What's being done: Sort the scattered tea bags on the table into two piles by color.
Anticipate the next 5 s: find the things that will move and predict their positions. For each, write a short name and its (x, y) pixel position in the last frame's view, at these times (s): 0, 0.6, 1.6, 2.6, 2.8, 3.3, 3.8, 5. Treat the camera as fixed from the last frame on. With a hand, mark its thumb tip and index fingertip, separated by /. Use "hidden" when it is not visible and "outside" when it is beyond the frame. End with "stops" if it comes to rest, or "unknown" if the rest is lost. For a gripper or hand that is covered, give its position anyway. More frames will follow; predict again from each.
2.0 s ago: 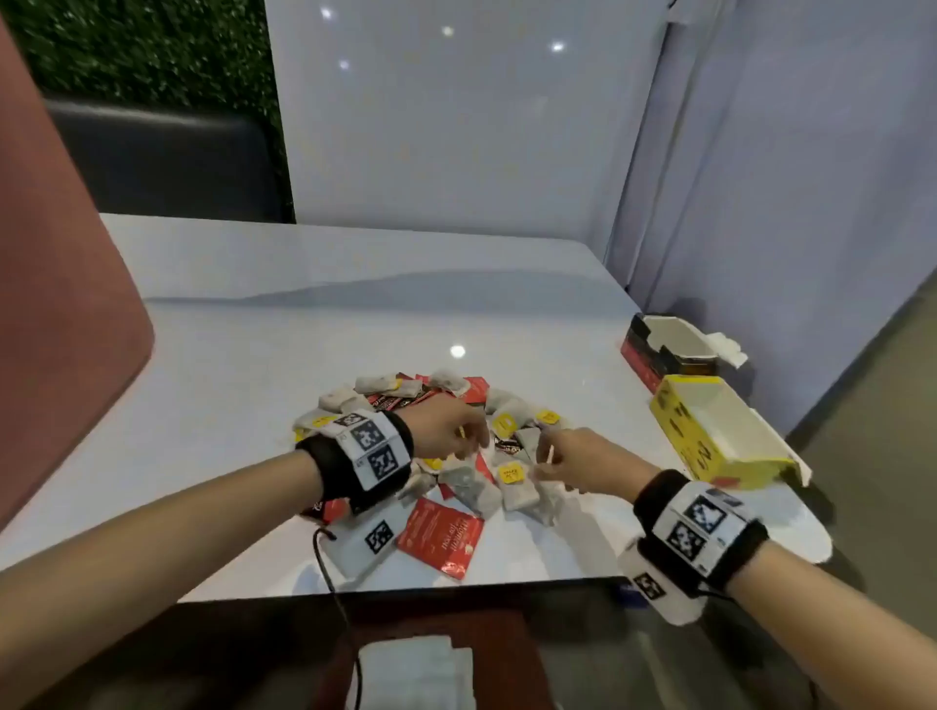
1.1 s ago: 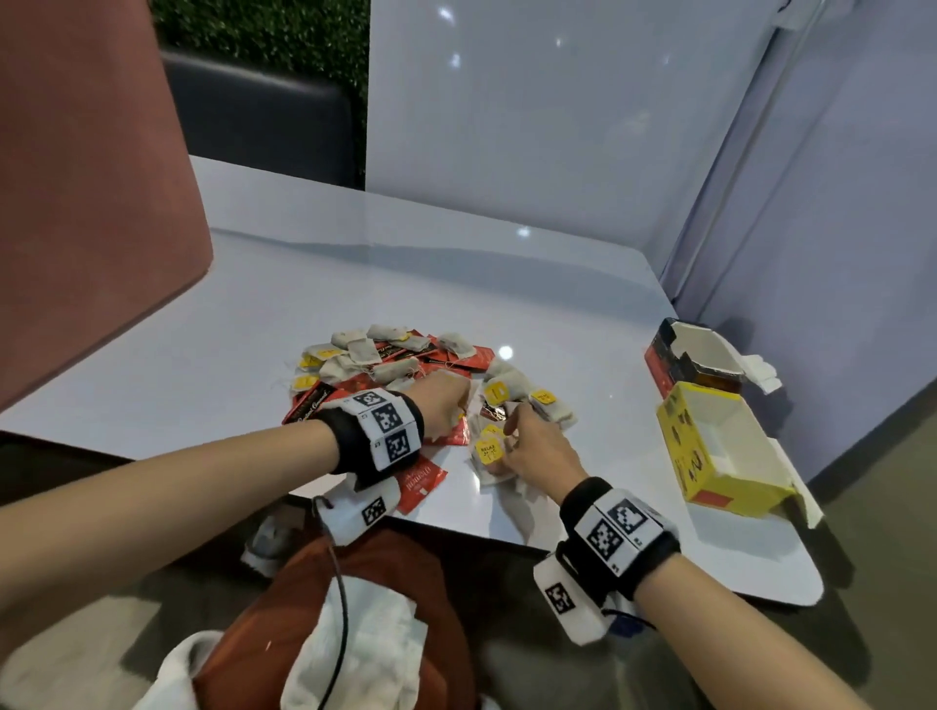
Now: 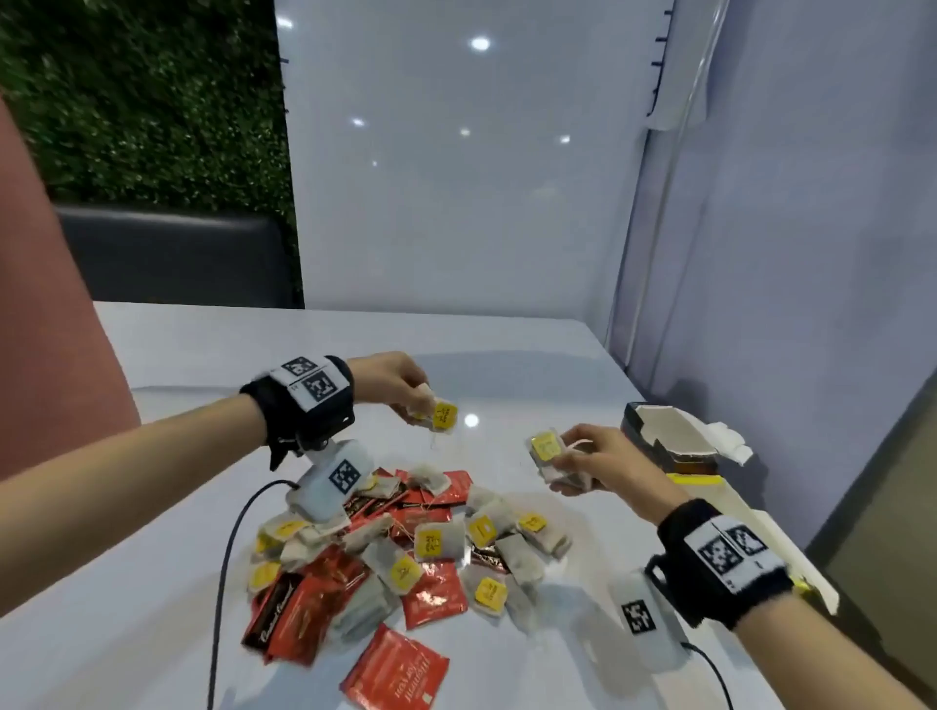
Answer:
yellow-tagged tea bag: (438, 416) (484, 424) (480, 432) stops
yellow-tagged tea bag: (550, 452) (516, 428) (519, 443) stops
red tea sachet: hidden hidden hidden (454, 474) (450, 446) (439, 404) (386, 371) (320, 434)
red and black tea sachet: hidden (422, 492) (422, 492) (423, 498) (412, 498) (399, 397) (415, 374) hidden
left hand: (430, 400)/(424, 408) (480, 406)/(482, 408) (416, 503)/(427, 472) (409, 521)/(413, 495) (402, 518)/(412, 502) (418, 409)/(418, 404) (395, 370)/(404, 371) (376, 411)/(375, 393)
right hand: (554, 461)/(554, 452) (528, 433)/(525, 426) (446, 505)/(443, 470) (482, 470)/(469, 465) (482, 450)/(477, 449) (447, 425)/(443, 419) (403, 384)/(407, 363) (488, 469)/(477, 471)

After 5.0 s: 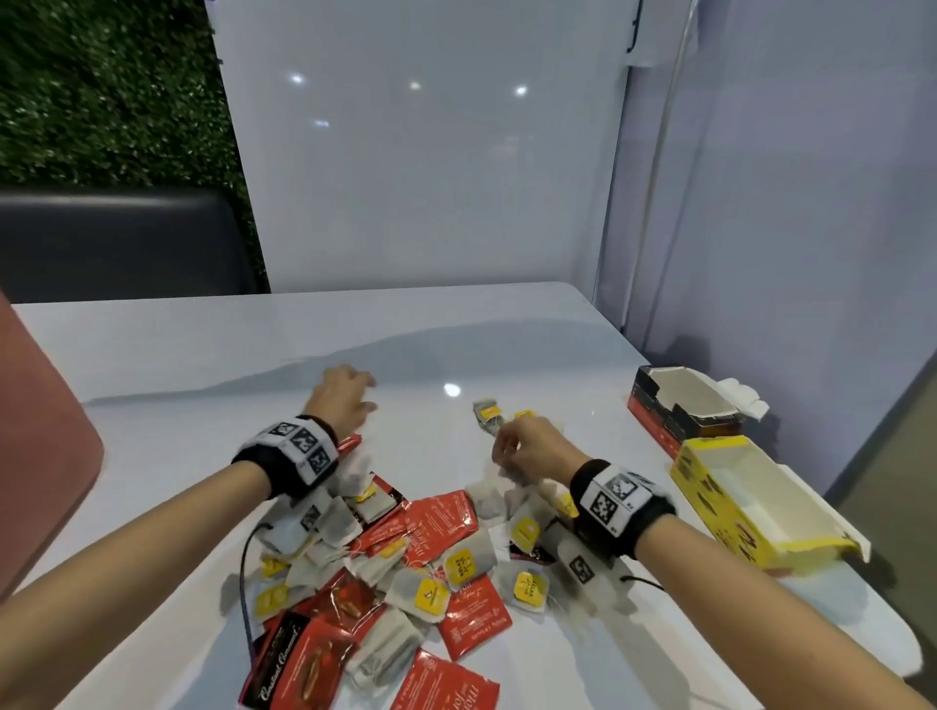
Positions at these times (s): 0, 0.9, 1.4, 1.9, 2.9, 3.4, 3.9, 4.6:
yellow-tagged tea bag: hidden (517, 459) (471, 392) (499, 416) hidden hidden hidden hidden
yellow-tagged tea bag: hidden (593, 488) (621, 475) (572, 392) hidden hidden hidden hidden
yellow-tagged tea bag: hidden (583, 514) (583, 514) (583, 514) (588, 505) (619, 478) (571, 529) (591, 400)
bunch of yellow-tagged tea bags: (527, 587) (527, 587) (527, 587) (527, 587) (560, 592) (560, 594) (547, 555) (513, 422)
left hand: (375, 403)/(371, 383) (512, 479)/(510, 451) (472, 408)/(468, 392) (501, 403)/(495, 380) (543, 597)/(542, 539) (551, 581)/(585, 562) (537, 548)/(554, 536) (506, 397)/(510, 388)
right hand: (507, 455)/(495, 458) (608, 466)/(594, 463) (619, 473)/(618, 474) (558, 393)/(562, 385) (583, 525)/(589, 488) (615, 506)/(624, 491) (575, 554)/(576, 517) (584, 422)/(581, 403)

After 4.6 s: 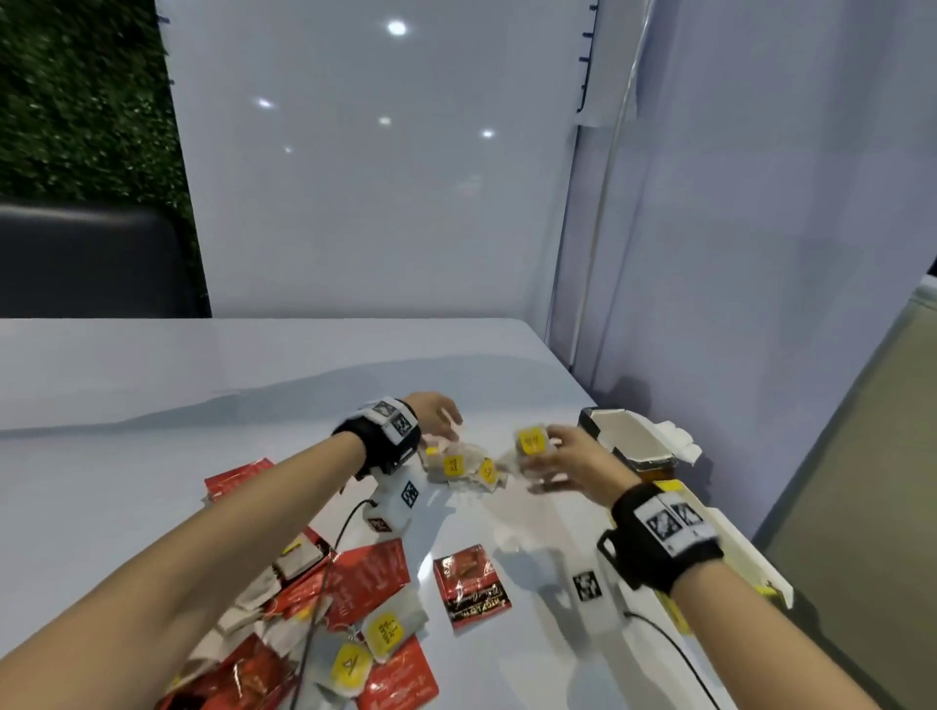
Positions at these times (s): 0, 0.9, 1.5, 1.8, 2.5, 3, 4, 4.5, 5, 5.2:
red and black tea sachet: (470, 586) (464, 597) (463, 551) (434, 462) (156, 457) (198, 481) (162, 543) stops
red tea sachet: (367, 577) (367, 577) (368, 583) (370, 463) (170, 431) (208, 459) (207, 490) hidden hidden hidden
yellow-tagged tea bag: hidden hidden hidden hidden hidden hidden (313, 541) (355, 486) (382, 500) (438, 481)
yellow-tagged tea bag: hidden hidden hidden hidden hidden hidden (273, 565) (241, 482) (366, 460) (413, 433)
left hand: (448, 438)/(453, 428) (375, 596)/(389, 535) (377, 569)/(383, 530) (385, 447)/(387, 439) (153, 447)/(157, 406) (194, 477)/(207, 445) (278, 589)/(275, 530) (226, 478)/(245, 474) (372, 469)/(372, 449) (307, 464)/(314, 427)
right hand: (523, 467)/(521, 447) (455, 558)/(482, 546) (474, 538)/(475, 521) (442, 453)/(434, 448) (336, 528)/(361, 530) (228, 579)/(228, 546) (319, 519)/(308, 520) (357, 483)/(348, 469) (369, 467)/(346, 476) (415, 452)/(410, 436)

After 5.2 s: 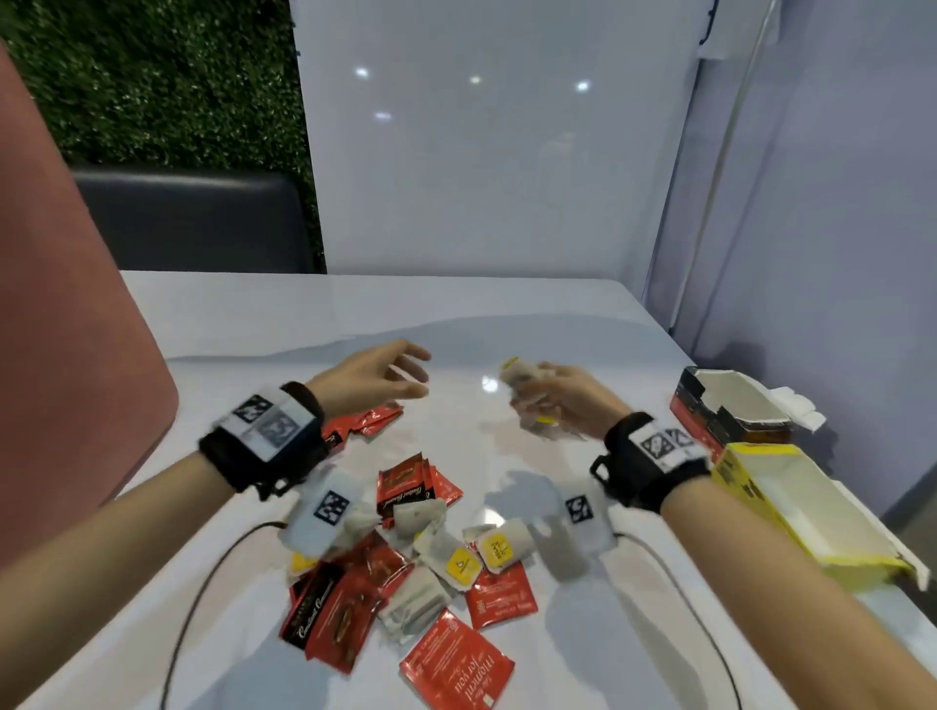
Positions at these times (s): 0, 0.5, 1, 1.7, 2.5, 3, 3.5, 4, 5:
yellow-tagged tea bag: (539, 419) (554, 394) hidden hidden hidden hidden hidden hidden hidden
yellow-tagged tea bag: hidden (340, 518) (340, 533) (328, 415) (548, 381) hidden hidden hidden hidden
yellow-tagged tea bag: (502, 546) (502, 546) (492, 551) (493, 550) (613, 399) (565, 386) hidden hidden hidden
small stack of red and black sachets: (413, 483) (413, 483) (413, 483) (413, 483) (413, 483) (413, 483) (414, 485) (391, 432) (326, 403)
red tea sachet with white lettering: (501, 596) (501, 596) (501, 596) (501, 596) (501, 596) (501, 596) (501, 596) (501, 552) (476, 469)
left hand: (428, 389)/(432, 358) (287, 531)/(366, 486) (349, 528)/(371, 514) (309, 404)/(322, 403) (531, 381)/(535, 366) (389, 450)/(417, 424) (409, 494)/(444, 470) (387, 436)/(390, 415) (313, 403)/(323, 384)
right hand: (518, 391)/(514, 376) (549, 401)/(553, 382) (471, 556)/(460, 501) (496, 566)/(480, 520) (607, 412)/(611, 409) (568, 384)/(568, 376) (513, 505)/(520, 464) (502, 568)/(498, 496) (482, 471)/(481, 450)

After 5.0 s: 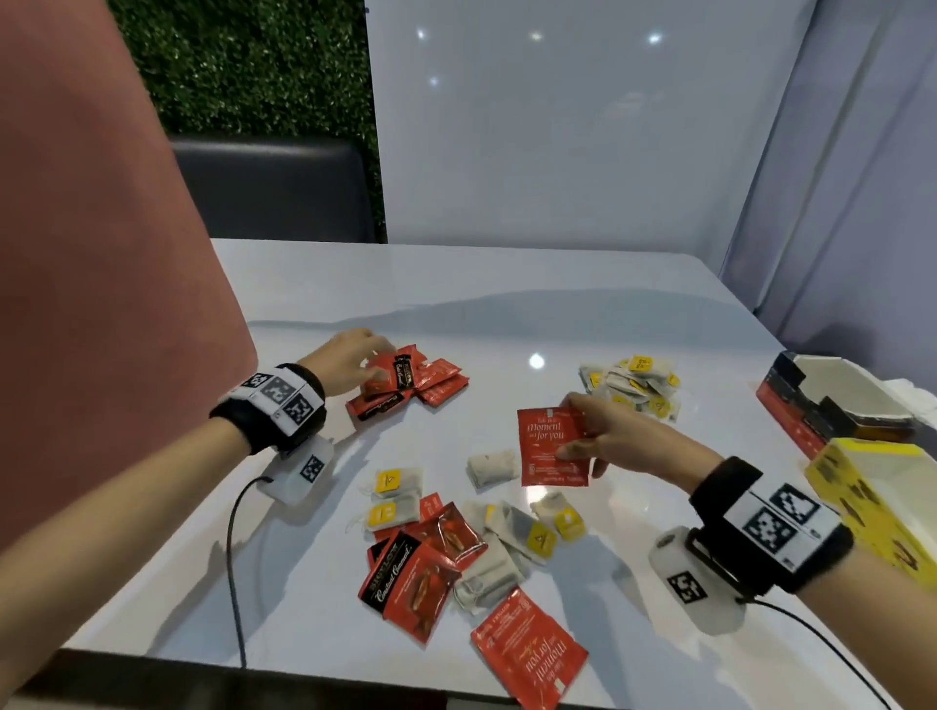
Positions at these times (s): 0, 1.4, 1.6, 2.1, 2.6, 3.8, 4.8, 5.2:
red tea sachet with white lettering: (553, 447) (432, 396) stops
pair of yellow-tagged tea bags: (391, 498) (420, 430) (455, 425) (517, 457) (555, 345) hidden hidden hidden
white tea bag: (492, 467) (515, 447) (558, 465) (594, 461) hidden hidden hidden hidden
yellow-tagged tea bag: (559, 517) (559, 517) (559, 517) (601, 476) hidden hidden hidden hidden
yellow-tagged tea bag: (526, 533) (526, 533) (526, 533) (526, 533) (526, 533) (677, 471) (643, 370) hidden
yellow-tagged tea bag: hidden hidden hidden hidden (494, 516) (648, 503) (620, 493) (615, 497)
bunch of white tea bags: (488, 577) (488, 577) (488, 577) (488, 577) (488, 577) (488, 577) (508, 563) (513, 537)
left hand: (385, 371)/(394, 352) (420, 431)/(420, 416) (460, 436)/(476, 407) (523, 472)/(529, 454) (561, 357)/(594, 326) (492, 556)/(521, 525) (499, 559)/(495, 549) (519, 508)/(520, 518)
right hand: (558, 449)/(557, 428) (516, 448)/(522, 443) (561, 470)/(563, 460) (588, 468)/(599, 455) (577, 483)/(565, 459) (657, 483)/(655, 476) (640, 391)/(648, 354) (624, 511)/(623, 485)

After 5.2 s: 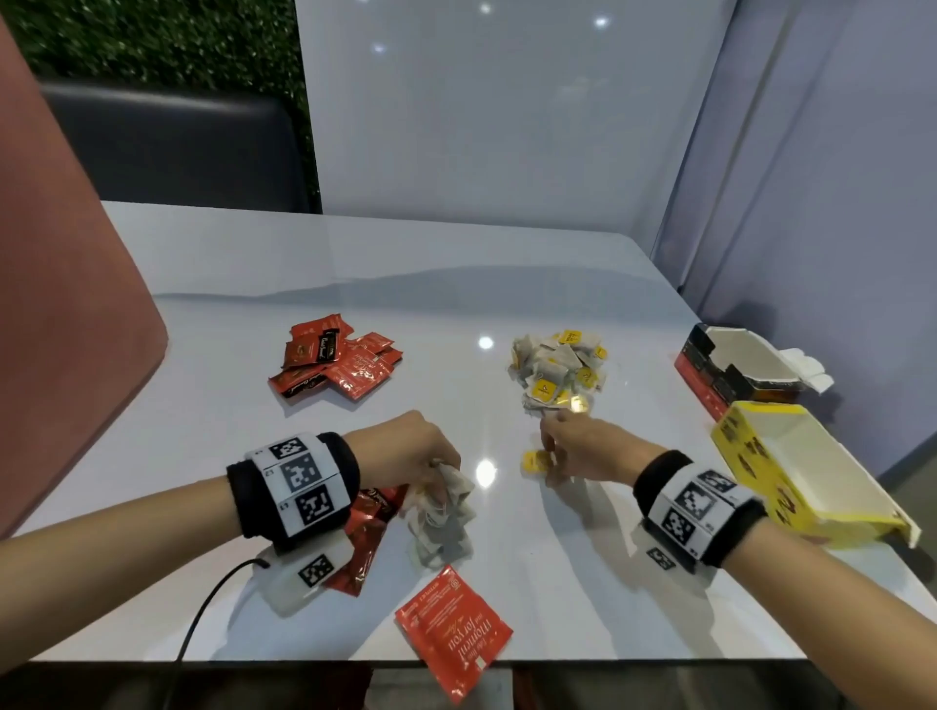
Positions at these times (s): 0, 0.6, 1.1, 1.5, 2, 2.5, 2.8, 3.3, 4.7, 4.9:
red tea sachet with white lettering: (452, 631) (452, 631) (452, 631) (452, 631) (452, 631) (452, 631) (442, 620) (374, 459) hidden hidden
bunch of red and black sachets: (363, 539) (363, 539) (363, 539) (363, 539) (363, 539) (363, 539) (336, 521) (291, 493) (290, 338) (286, 319)
yellow-tagged tea bag: (539, 463) (572, 343) hidden hidden hidden hidden hidden hidden hidden hidden
bunch of white tea bags: (439, 507) (431, 420) (502, 326) (545, 356) hidden hidden hidden hidden hidden hidden
white tea bag: (441, 545) (441, 545) (439, 541) (578, 434) (580, 319) (547, 367) hidden hidden hidden hidden
left hand: (445, 478)/(446, 488) (439, 406)/(439, 417) (504, 317)/(501, 316) (557, 341)/(549, 327) (414, 348)/(442, 323) (347, 548)/(309, 449) (344, 536)/(324, 489) (346, 415)/(369, 441) (307, 348)/(308, 347) (291, 334)/(275, 339)
right hand: (550, 477)/(550, 452) (575, 351)/(580, 333) (454, 541)/(451, 514) (581, 440)/(590, 432) (572, 324)/(591, 317) (472, 567)/(447, 501) (454, 603)/(418, 556) (366, 430)/(390, 420) (441, 333)/(458, 303) (535, 367)/(533, 311)

